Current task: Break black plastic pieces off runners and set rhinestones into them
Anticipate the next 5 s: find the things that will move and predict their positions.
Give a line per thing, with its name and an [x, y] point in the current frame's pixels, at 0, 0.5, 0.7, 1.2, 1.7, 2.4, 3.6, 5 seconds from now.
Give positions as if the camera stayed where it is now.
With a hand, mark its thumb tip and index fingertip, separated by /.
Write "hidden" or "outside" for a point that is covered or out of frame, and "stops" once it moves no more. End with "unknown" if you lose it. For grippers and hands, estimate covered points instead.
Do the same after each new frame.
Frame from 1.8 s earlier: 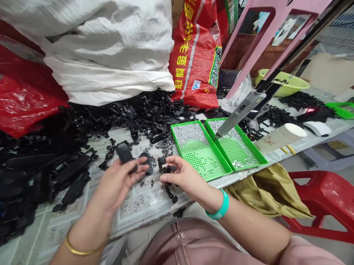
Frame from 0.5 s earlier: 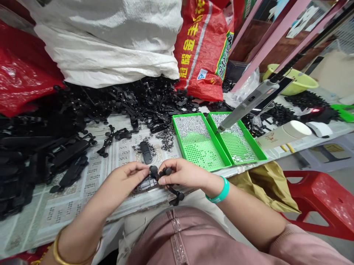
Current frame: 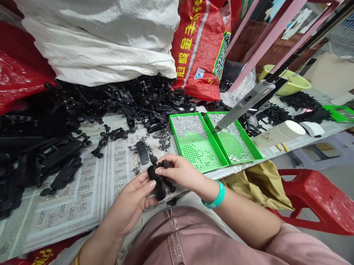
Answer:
black oblong plastic housing: [157, 184] [147, 185] [148, 186] [148, 185] [145, 181] [144, 179] [134, 173] [139, 173]
black plastic linkage with round knobs: [165, 179] [160, 182] [157, 182] [157, 182] [148, 178] [146, 175] [141, 170] [142, 169]
left hand: [158, 180]/[158, 171] [150, 178]/[147, 164] [151, 180]/[148, 165] [154, 180]/[146, 164] [143, 174]/[143, 161] [142, 170]/[142, 157] [144, 172]/[132, 157] [148, 172]/[133, 156]
right hand: [155, 173]/[157, 170] [152, 173]/[153, 175] [149, 175]/[151, 176] [148, 176]/[153, 179] [144, 174]/[145, 173] [142, 172]/[145, 171] [150, 183]/[153, 173] [150, 170]/[151, 167]

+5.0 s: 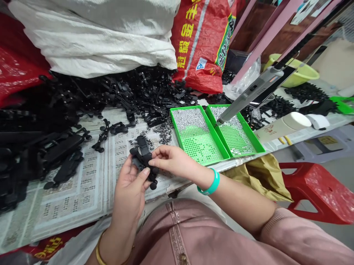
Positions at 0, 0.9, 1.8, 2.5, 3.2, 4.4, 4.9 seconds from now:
black oblong plastic housing: [141, 166] [146, 167] [145, 167] [126, 177] [138, 175] [132, 171] [134, 167]
black plastic linkage with round knobs: [144, 163] [148, 166] [148, 167] [128, 174] [142, 173] [137, 161] [137, 160]
flat black plastic cover plate: [143, 144] [143, 144] [143, 144] [143, 144] [154, 164] [134, 166] [136, 163]
left hand: [150, 166]/[134, 150] [155, 169]/[142, 153] [151, 168]/[140, 153] [138, 170]/[126, 164] [146, 172]/[136, 160] [134, 165]/[126, 161] [133, 164]/[129, 157]
right hand: [151, 164]/[153, 160] [149, 166]/[153, 161] [147, 166]/[148, 160] [145, 158]/[145, 156] [143, 157]/[139, 154] [147, 166]/[154, 161] [146, 161]/[149, 161]

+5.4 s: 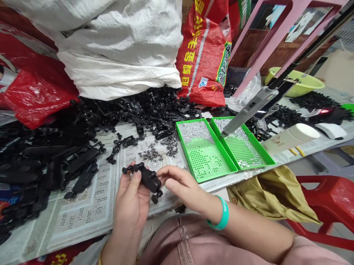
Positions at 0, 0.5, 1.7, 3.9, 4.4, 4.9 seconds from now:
black oblong plastic housing: [145, 181] [154, 187] [162, 184] [178, 180] [177, 177] [181, 174]
black plastic linkage with round knobs: [142, 177] [152, 179] [160, 176] [175, 169] [173, 169] [176, 168]
flat black plastic cover plate: [148, 179] [155, 184] [163, 181] [181, 178] [180, 175] [184, 173]
grey electric screwdriver: [248, 111] [248, 111] [248, 111] [248, 111] [260, 110] [254, 138]
left hand: [142, 170]/[138, 165] [136, 176]/[146, 176] [156, 191]/[156, 189] [183, 175]/[174, 173] [178, 173]/[175, 173] [182, 171]/[178, 172]
right hand: [160, 178]/[157, 175] [167, 182]/[167, 176] [174, 181]/[172, 175] unknown

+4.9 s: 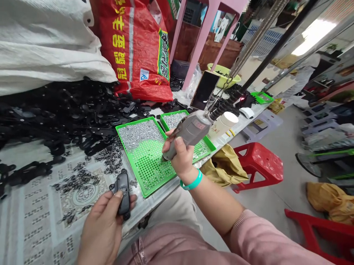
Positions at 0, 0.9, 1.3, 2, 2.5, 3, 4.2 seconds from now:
black oblong plastic housing: [122, 195] [124, 194] [124, 195] [123, 197] [125, 197] [126, 216] [123, 213]
black plastic linkage with round knobs: [114, 189] [116, 189] [116, 189] [115, 190] [118, 188] [120, 202] [115, 202]
flat black plastic cover plate: [123, 193] [125, 192] [125, 192] [124, 195] [126, 195] [128, 213] [124, 211]
grey electric screwdriver: [187, 135] [183, 142] [162, 146] [156, 160] [178, 141] [174, 132] [155, 135]
left hand: [123, 190]/[118, 194] [127, 188]/[121, 192] [126, 187]/[123, 191] [125, 187]/[124, 193] [126, 192]/[119, 194] [129, 195]/[126, 190] [126, 196]/[120, 194]
right hand: [176, 137]/[167, 141] [181, 139]/[154, 141] [157, 151]/[136, 151] [130, 188]/[123, 182] [159, 158]/[142, 150] [166, 139]/[152, 135] [143, 140]/[135, 138]

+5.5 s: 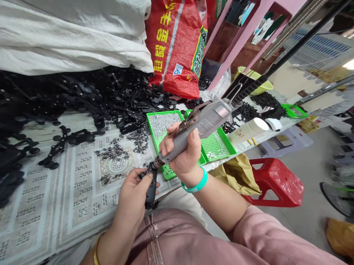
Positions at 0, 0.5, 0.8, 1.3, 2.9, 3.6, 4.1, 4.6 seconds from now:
black oblong plastic housing: [150, 186] [150, 189] [150, 190] [143, 176] [144, 167] stops
black plastic linkage with round knobs: [144, 175] [144, 177] [144, 177] [137, 167] stops
flat black plastic cover plate: [152, 185] [151, 187] [152, 189] [144, 174] [146, 166] stops
grey electric screwdriver: [195, 130] [197, 137] [201, 148] [217, 119] [192, 115] [191, 116] [193, 115] [194, 115]
left hand: [154, 172]/[147, 171] [155, 172]/[148, 172] [155, 172]/[148, 173] [147, 165]/[140, 160] [146, 176]/[146, 181] [147, 177]/[143, 184] [146, 178]/[144, 182] [144, 178]/[141, 184]
right hand: [194, 128]/[170, 131] [184, 145]/[168, 147] [179, 163]/[164, 160] [170, 142]/[171, 131] [184, 113]/[174, 116] [183, 115]/[174, 116] [185, 115]/[175, 117] [186, 115]/[176, 116]

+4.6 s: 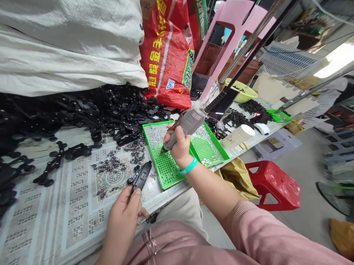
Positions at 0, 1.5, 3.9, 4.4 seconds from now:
grey electric screwdriver: [186, 126] [172, 149] [223, 123] [202, 110]
black plastic linkage with round knobs: [52, 164] [52, 164] hidden [139, 182]
right hand: [179, 126]/[170, 127] [173, 152]/[151, 151] [212, 124]/[205, 125] [163, 177]/[150, 166]

